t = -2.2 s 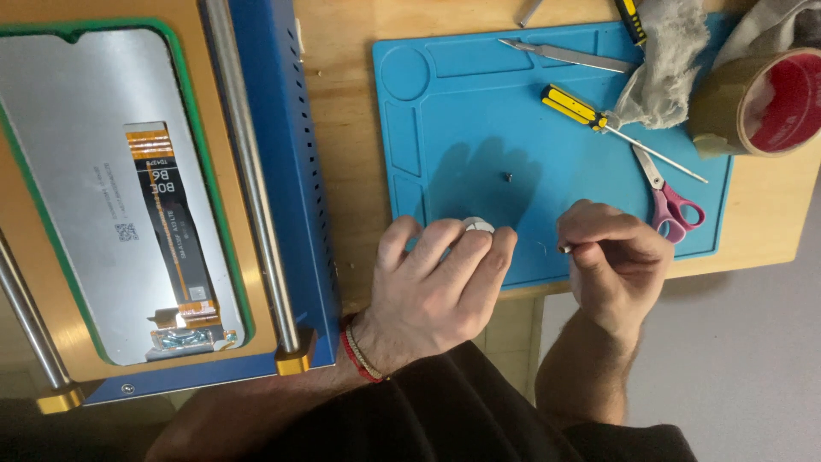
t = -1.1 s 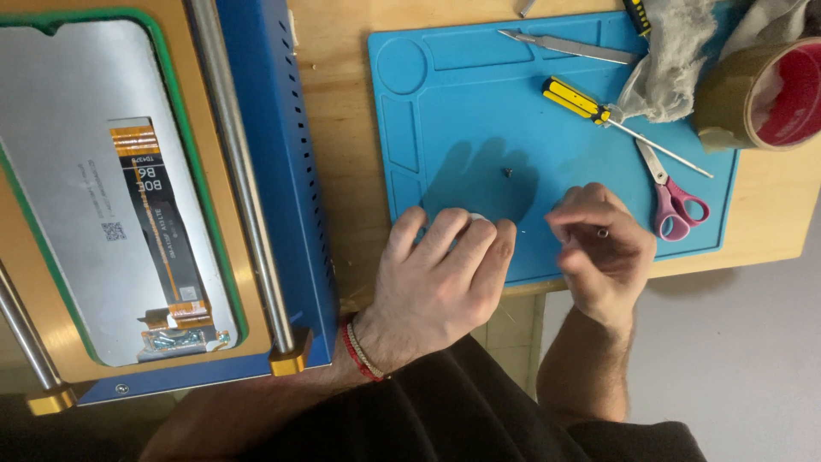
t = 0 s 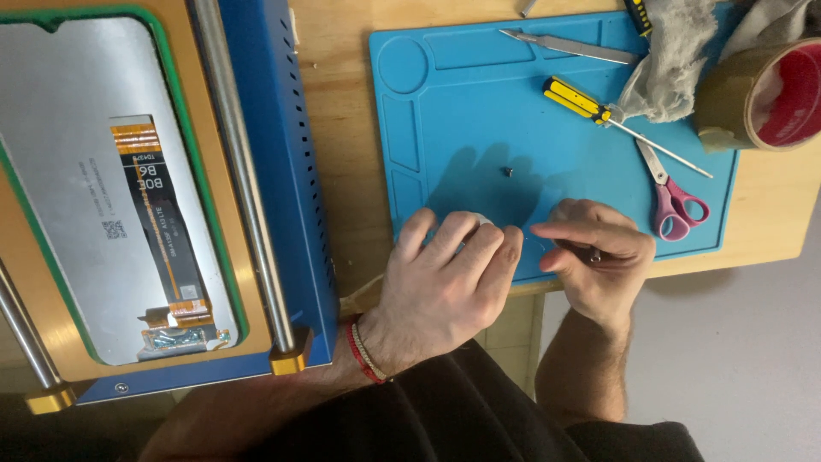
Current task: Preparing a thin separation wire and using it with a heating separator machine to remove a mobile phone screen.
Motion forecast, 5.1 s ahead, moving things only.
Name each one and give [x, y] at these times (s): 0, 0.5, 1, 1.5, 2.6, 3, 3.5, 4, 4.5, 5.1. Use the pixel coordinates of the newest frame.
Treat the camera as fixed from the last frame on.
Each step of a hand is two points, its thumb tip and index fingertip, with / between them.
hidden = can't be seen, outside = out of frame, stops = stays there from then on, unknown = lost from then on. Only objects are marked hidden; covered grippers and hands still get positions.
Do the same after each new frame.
metal rod wire handle: [588, 254] [599, 259] [614, 247] [605, 252] [619, 290] [616, 287] [612, 286] [609, 281] [607, 283] [619, 297]
left hand: [503, 223]/[499, 251] [516, 233]/[507, 258] [555, 254]/[554, 238] [552, 266]/[555, 254] [525, 245]/[532, 261] [533, 248]/[536, 259] [531, 246]/[536, 259] [534, 251]/[540, 259] [548, 261]/[544, 262] [537, 256]/[533, 279]
right hand: [547, 260]/[537, 232] [549, 252]/[541, 242] [565, 246]/[565, 254] [568, 245]/[562, 271] [553, 272]/[555, 260] [558, 267]/[555, 258] [554, 266]/[551, 259] [559, 259]/[551, 262] [558, 263]/[552, 262] [570, 258]/[570, 252]

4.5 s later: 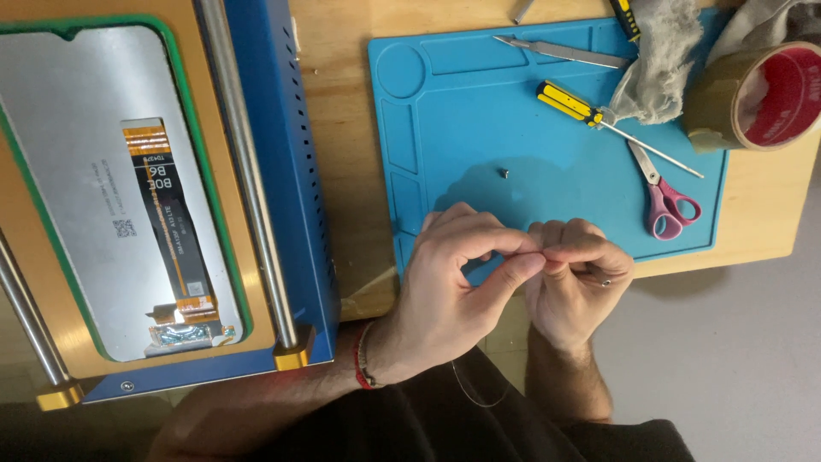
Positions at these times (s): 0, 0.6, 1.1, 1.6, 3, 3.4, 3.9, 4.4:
metal rod wire handle: [600, 280] [612, 294] [612, 295] [613, 291] [605, 294] [604, 292] [605, 277] [593, 251]
left hand: [542, 258]/[539, 260] [532, 254]/[528, 276] [538, 269]/[540, 275] [529, 254]/[526, 264] [523, 252]/[523, 266] [528, 258]/[530, 267] [533, 264]/[537, 262] [534, 256]/[549, 253]
right hand: [553, 261]/[547, 261] [564, 257]/[565, 252] [553, 277]/[553, 269] [560, 257]/[560, 251] [532, 281]/[539, 264] [542, 259]/[542, 263] [553, 252]/[554, 257] [549, 268]/[554, 275]

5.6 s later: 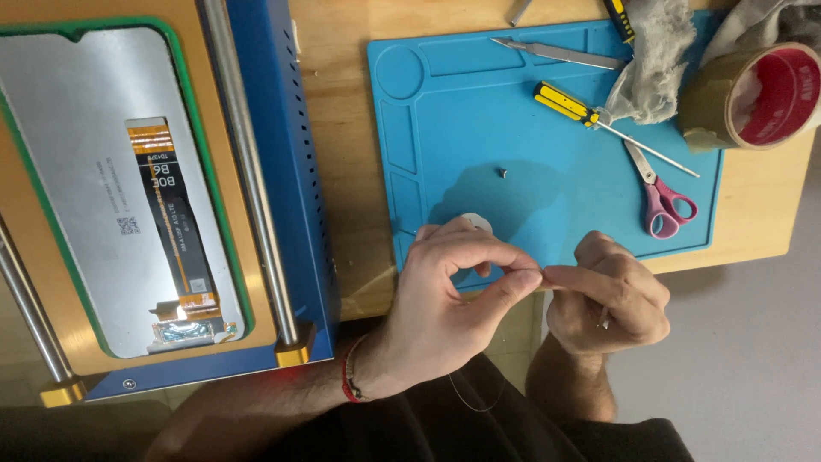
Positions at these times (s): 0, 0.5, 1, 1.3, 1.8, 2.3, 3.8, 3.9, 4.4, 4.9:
metal rod wire handle: [604, 318] [585, 340] [584, 333] [602, 284] [549, 264] [540, 268] [547, 242] [530, 255] [507, 253] [496, 252]
thin separation wire: [541, 273] [543, 288] [544, 296] [525, 266] [527, 269] [532, 265] [531, 242] [526, 251] [519, 237] [520, 223]
left hand: [538, 276]/[537, 285] [539, 286]/[541, 294] [526, 283]/[533, 302] [513, 261]/[515, 278] [500, 249]/[514, 278] [517, 251]/[528, 266] [536, 285]/[519, 255] [527, 273]/[519, 224] [518, 259]/[515, 231] [505, 253]/[507, 236]
right hand: [560, 258]/[554, 270] [566, 293]/[555, 283] [555, 296]/[558, 294] [574, 295]/[562, 251] [559, 264]/[554, 258] [548, 268]/[542, 260] [553, 254]/[552, 241] [539, 260]/[538, 253] [531, 258]/[529, 254] [535, 225]/[525, 225]

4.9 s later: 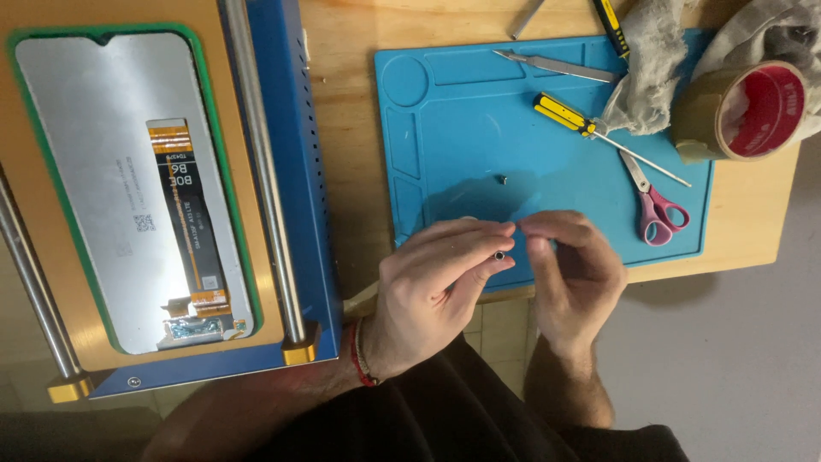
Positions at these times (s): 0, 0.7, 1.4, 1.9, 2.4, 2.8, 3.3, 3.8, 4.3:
metal rod wire handle: [498, 255] [508, 254] [520, 264] [517, 263] [523, 275] [535, 269] [539, 277] [548, 275] [552, 273]
thin separation wire: [520, 228] [520, 251] [526, 262] hidden hidden hidden hidden hidden hidden
left hand: [506, 257]/[509, 241] [515, 255]/[503, 255] [510, 251]/[513, 258] [507, 251]/[509, 261] [518, 268]/[522, 279] [516, 270]/[531, 257] [531, 281]/[533, 275] [538, 281]/[529, 270] [536, 274]/[535, 264]
right hand: [534, 230]/[524, 231] [534, 255]/[536, 250] [527, 261]/[526, 260] [518, 260]/[524, 257] [518, 270]/[526, 267] [536, 262]/[544, 260] [544, 275]/[550, 271] [559, 281]/[561, 271] [566, 282]/[573, 277]

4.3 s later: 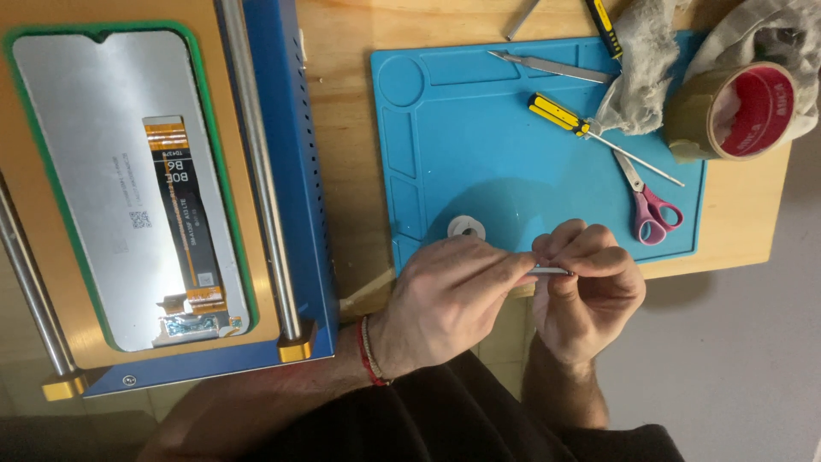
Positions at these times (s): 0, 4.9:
small white wire spool: [466, 231] outside
left hand: [532, 272]/[531, 261] outside
right hand: [561, 279]/[569, 275] [549, 117]/[558, 132]

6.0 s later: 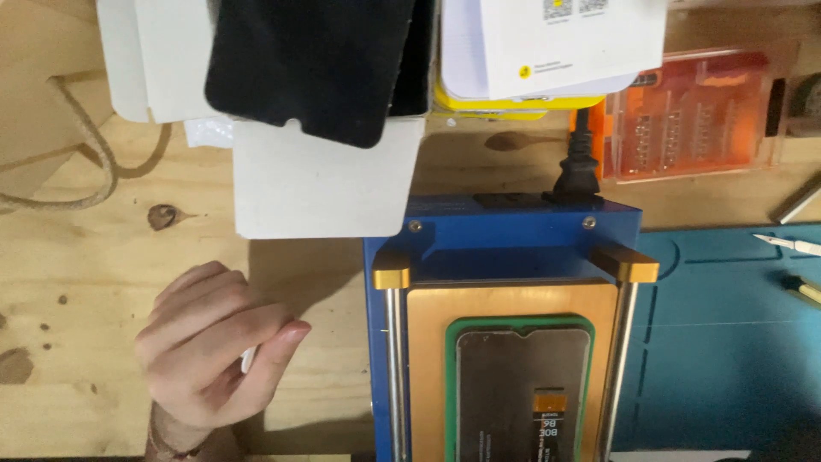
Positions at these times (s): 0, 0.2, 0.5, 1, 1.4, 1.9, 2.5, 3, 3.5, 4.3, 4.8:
small white wire spool: [248, 358] [252, 355] [283, 331] [285, 324] [258, 318] [275, 336] [295, 331] [304, 345] [313, 353] [313, 354] [320, 353]
thin separation wire: [577, 326] [554, 324] [514, 313] hidden hidden hidden hidden hidden hidden hidden hidden
left hand: [304, 319]/[284, 331] [305, 316]/[286, 332] [330, 308]/[303, 336] [334, 311]/[282, 351] [303, 304]/[262, 352] [330, 329]/[263, 365] [325, 325]/[312, 343] [352, 337]/[285, 365] [350, 349]/[295, 376] [357, 364]/[340, 380] [358, 356]/[345, 365]

